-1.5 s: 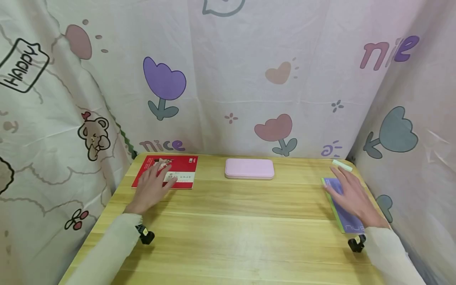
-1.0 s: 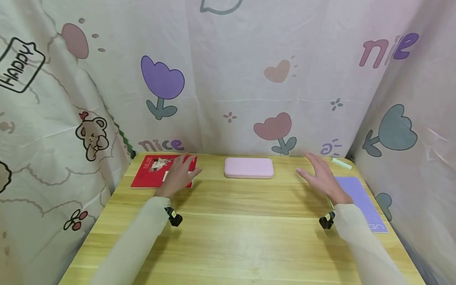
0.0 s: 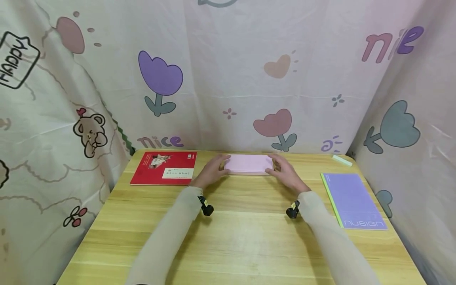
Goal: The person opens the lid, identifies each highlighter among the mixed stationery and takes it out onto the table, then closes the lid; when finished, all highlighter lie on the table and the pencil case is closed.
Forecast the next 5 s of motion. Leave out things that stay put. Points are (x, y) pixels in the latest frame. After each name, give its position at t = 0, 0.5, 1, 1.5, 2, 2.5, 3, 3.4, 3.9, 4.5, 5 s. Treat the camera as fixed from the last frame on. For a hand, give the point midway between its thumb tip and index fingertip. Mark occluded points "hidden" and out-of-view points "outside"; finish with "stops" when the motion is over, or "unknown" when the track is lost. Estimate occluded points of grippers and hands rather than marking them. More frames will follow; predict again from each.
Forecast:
pink pencil case: (249, 165) (249, 164) (249, 170) (250, 176) (251, 177) (251, 177) (251, 177) (250, 176) (251, 175) (250, 172) (251, 171)
left hand: (226, 164) (228, 164) (228, 171) (228, 178) (233, 179) (234, 179) (235, 177) (234, 173) (232, 165) (222, 170) (227, 171)
right hand: (263, 162) (260, 166) (262, 173) (264, 180) (259, 179) (259, 179) (260, 178) (262, 174) (271, 175) (267, 160) (267, 158)

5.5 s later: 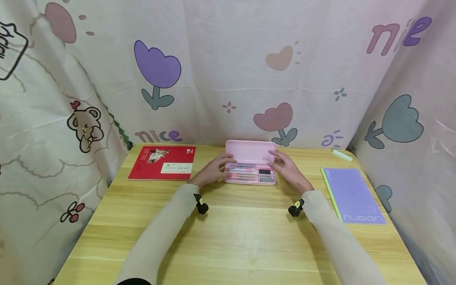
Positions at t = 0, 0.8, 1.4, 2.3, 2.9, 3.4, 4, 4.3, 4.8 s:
pink and white highlighter: hidden hidden hidden hidden (243, 168) (244, 166) (255, 182) (249, 190) (243, 194)
right hand: (267, 157) (256, 169) (253, 170) (250, 170) (248, 169) (251, 170) (262, 185) (255, 194) (250, 197)

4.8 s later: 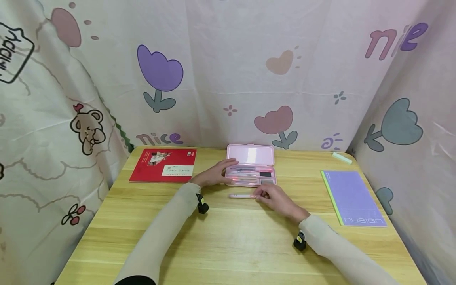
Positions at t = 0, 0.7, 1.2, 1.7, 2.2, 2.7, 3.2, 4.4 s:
green and white highlighter: hidden hidden (244, 169) (244, 169) (244, 169) (244, 168) (251, 169) (245, 206)
right hand: (251, 199) (251, 199) (251, 199) (251, 178) (249, 177) (250, 176) (258, 174) (253, 210)

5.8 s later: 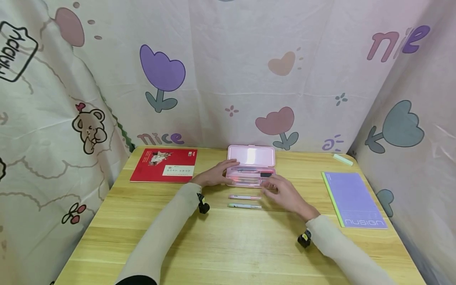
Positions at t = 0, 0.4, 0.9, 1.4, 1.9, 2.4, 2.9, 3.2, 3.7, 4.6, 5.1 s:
gray-purple highlighter with clear cap: (246, 170) (246, 170) (246, 170) (245, 171) (245, 171) (246, 169) (252, 174) (250, 198) (246, 213) stops
right hand: (257, 191) (257, 174) (250, 173) (249, 172) (249, 173) (252, 170) (262, 182) (259, 201) (255, 216) (254, 221) (253, 212)

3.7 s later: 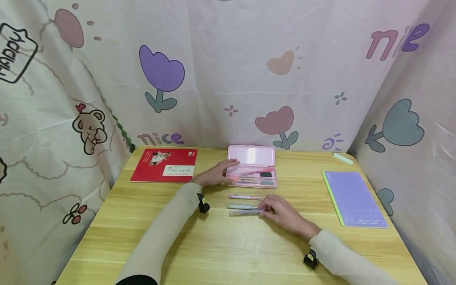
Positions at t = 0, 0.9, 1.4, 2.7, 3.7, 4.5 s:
right hand: (255, 215) (254, 220) (253, 212) (256, 215) (254, 218) (253, 185)

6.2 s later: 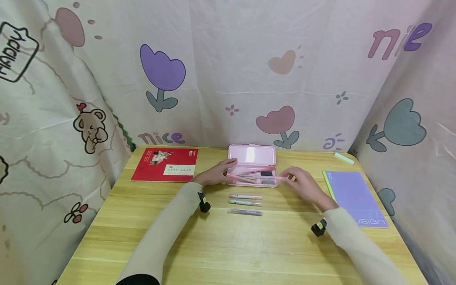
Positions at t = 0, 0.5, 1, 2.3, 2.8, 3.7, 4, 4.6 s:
pink-purple highlighter: (275, 177) (280, 195) (282, 197) (283, 197) (279, 197) stops
right hand: (278, 179) (288, 198) (290, 199) (289, 198) (264, 181) (246, 181) (250, 181) (252, 185)

